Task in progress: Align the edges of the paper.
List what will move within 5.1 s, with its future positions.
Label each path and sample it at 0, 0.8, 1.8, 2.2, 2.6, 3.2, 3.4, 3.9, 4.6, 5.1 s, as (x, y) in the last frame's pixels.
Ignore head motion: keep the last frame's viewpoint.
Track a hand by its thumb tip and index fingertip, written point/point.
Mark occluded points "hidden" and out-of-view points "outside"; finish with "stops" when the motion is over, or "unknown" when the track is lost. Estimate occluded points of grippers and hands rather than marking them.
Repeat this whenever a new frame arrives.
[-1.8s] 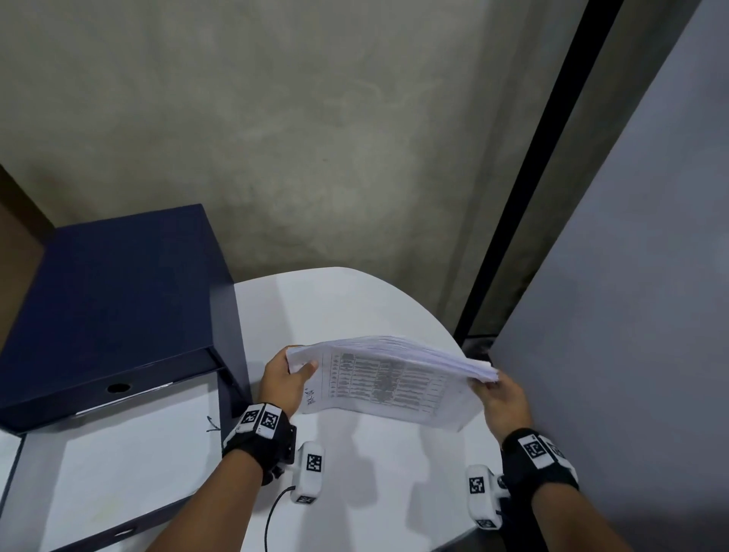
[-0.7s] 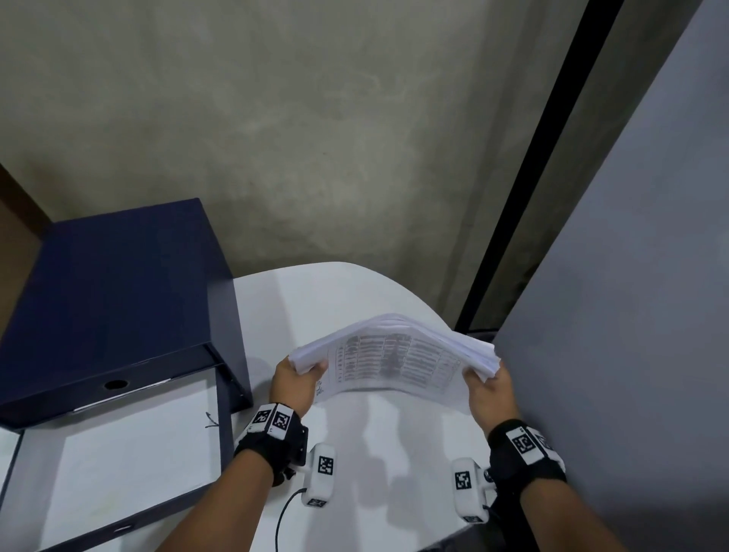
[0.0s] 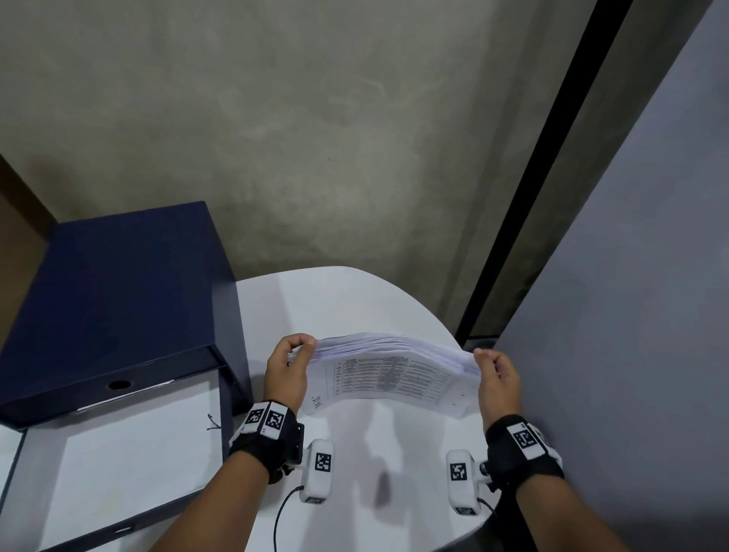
stack of printed white paper: (390, 371) (389, 369) (392, 373) (388, 354) (383, 343) (375, 363) (374, 369) (373, 367) (372, 366) (370, 357)
left hand: (312, 341)/(313, 343) (314, 340)/(315, 341) (330, 345)/(346, 334) (331, 310)/(291, 272) (335, 332)/(320, 306) (332, 324)/(315, 307) (317, 307)/(313, 305) (311, 313)/(319, 307) (327, 341)/(315, 324) (330, 344)/(306, 315)
right hand: (476, 349)/(473, 361) (470, 351)/(471, 355) (410, 356)/(417, 308) (433, 327)/(424, 317) (430, 336)/(435, 314) (420, 340)/(436, 319) (434, 320)/(442, 313) (441, 318)/(434, 320) (423, 352)/(430, 331) (418, 353)/(431, 331)

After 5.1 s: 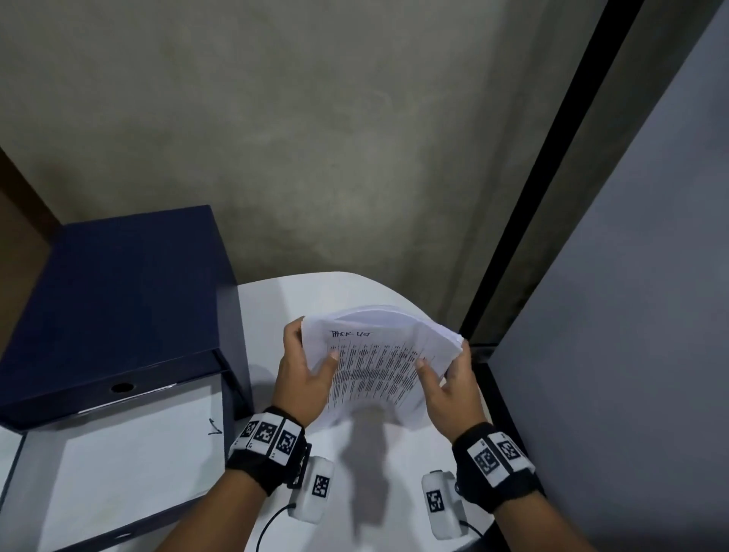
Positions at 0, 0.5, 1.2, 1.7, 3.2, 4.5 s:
stack of printed white paper: (375, 363) (382, 363) (382, 369) (382, 356) (374, 363) (390, 373)
left hand: (335, 350)/(312, 320) (340, 341)/(322, 321) (352, 333)/(317, 319) (338, 323)/(323, 309) (328, 366)/(324, 338) (343, 345)/(351, 334)
right hand: (423, 360)/(435, 338) (429, 342)/(433, 331) (415, 342)/(436, 338) (432, 335)/(439, 322) (420, 359)/(425, 340) (434, 347)/(433, 340)

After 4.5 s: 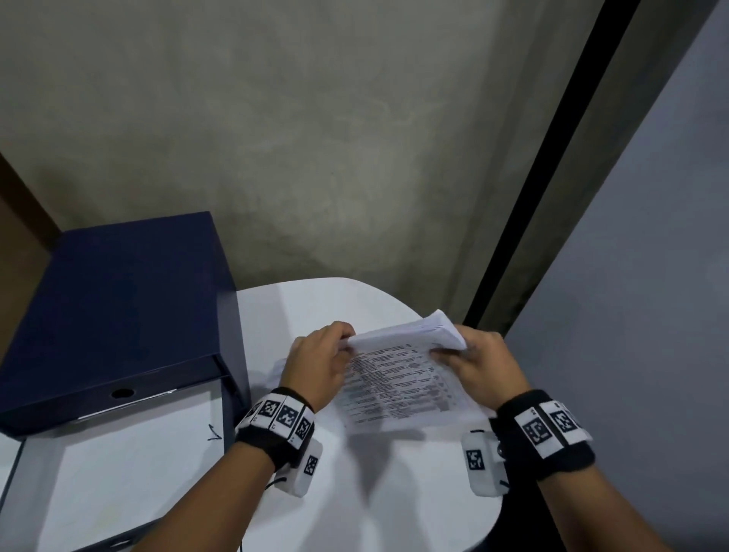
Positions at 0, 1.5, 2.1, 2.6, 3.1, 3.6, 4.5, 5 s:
stack of printed white paper: (390, 378) (385, 389) (386, 390) (386, 391) (386, 390) (393, 356) (383, 371) (388, 376)
left hand: (343, 351)/(351, 339) (318, 384)/(303, 363) (313, 352)/(309, 352) (307, 352)/(307, 355) (311, 345)/(303, 343) (373, 331)/(369, 326) (341, 346)/(331, 333) (345, 336)/(334, 324)
right hand: (433, 352)/(432, 345) (455, 400)/(466, 379) (456, 402)/(468, 382) (462, 400)/(469, 385) (460, 385)/(464, 378) (416, 318)/(422, 289) (433, 358)/(441, 335) (433, 356)/(448, 339)

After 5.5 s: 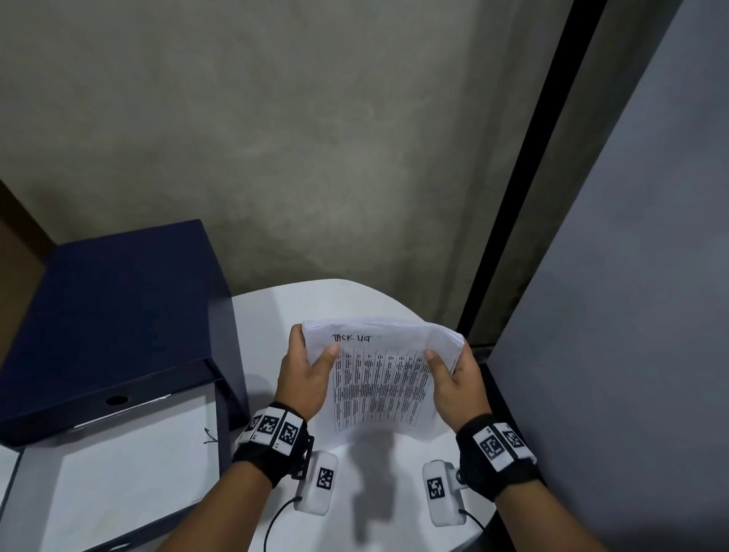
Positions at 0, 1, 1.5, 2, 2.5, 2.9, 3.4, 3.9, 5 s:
stack of printed white paper: (379, 380) (374, 371) (375, 370) (377, 375) (375, 373) (377, 372) (373, 369) (390, 355) (370, 382)
left hand: (336, 345)/(327, 333) (339, 345)/(327, 330) (337, 345)/(328, 333) (333, 347)/(337, 337) (339, 344)/(329, 328) (336, 335)/(336, 328) (337, 359)/(329, 347) (319, 345)/(337, 349) (329, 349)/(326, 334)
right hand: (429, 350)/(431, 333) (432, 336)/(430, 315) (424, 345)/(425, 336) (428, 350)/(425, 338) (427, 356)/(432, 335) (430, 343)/(427, 330) (423, 350)/(427, 334) (315, 371)/(305, 308) (421, 339)/(422, 320)

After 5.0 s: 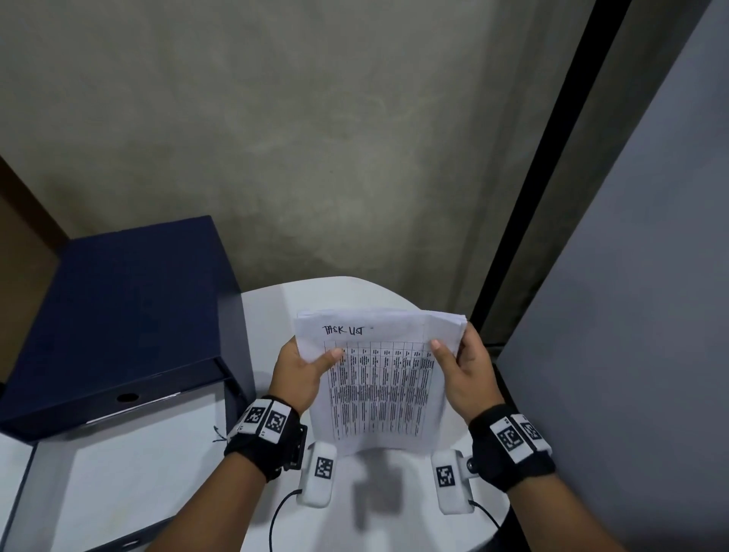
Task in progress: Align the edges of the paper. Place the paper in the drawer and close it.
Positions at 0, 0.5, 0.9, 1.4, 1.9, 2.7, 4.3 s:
stack of printed white paper: (380, 385) (385, 393) (386, 392) (381, 366) (380, 371) (379, 368) (404, 353)
left hand: (339, 351)/(336, 335) (336, 348)/(340, 336) (332, 328)/(337, 315) (332, 342)/(323, 335) (333, 353)/(321, 340) (334, 383)/(321, 357) (345, 408)/(345, 394)
right hand: (433, 342)/(434, 323) (437, 345)/(435, 331) (438, 347)/(439, 330) (425, 355)/(437, 342) (426, 367)/(425, 351) (420, 385)/(425, 368) (448, 339)/(446, 310)

